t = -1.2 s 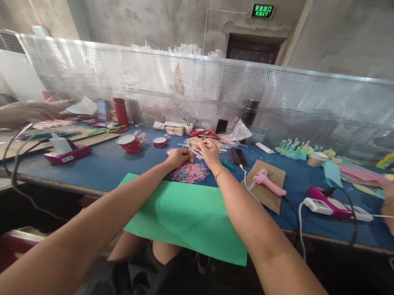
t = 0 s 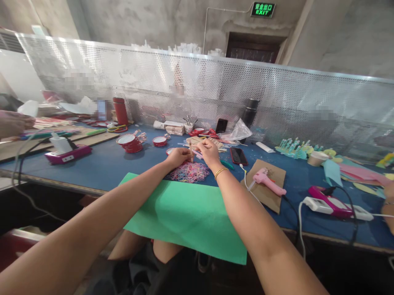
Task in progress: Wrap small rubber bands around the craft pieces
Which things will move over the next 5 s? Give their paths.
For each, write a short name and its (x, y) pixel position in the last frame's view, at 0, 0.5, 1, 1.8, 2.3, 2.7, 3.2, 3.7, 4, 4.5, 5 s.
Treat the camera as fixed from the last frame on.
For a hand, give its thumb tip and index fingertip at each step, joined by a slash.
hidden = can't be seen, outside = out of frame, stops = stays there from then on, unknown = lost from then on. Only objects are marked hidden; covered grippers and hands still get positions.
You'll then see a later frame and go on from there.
right hand: (198, 144)/(199, 147) (198, 145)/(199, 148) (200, 144)/(201, 147) (200, 143)/(201, 147) (199, 142)/(198, 145) (205, 140)/(202, 141) (202, 145)/(202, 144) (199, 145)/(201, 148) stops

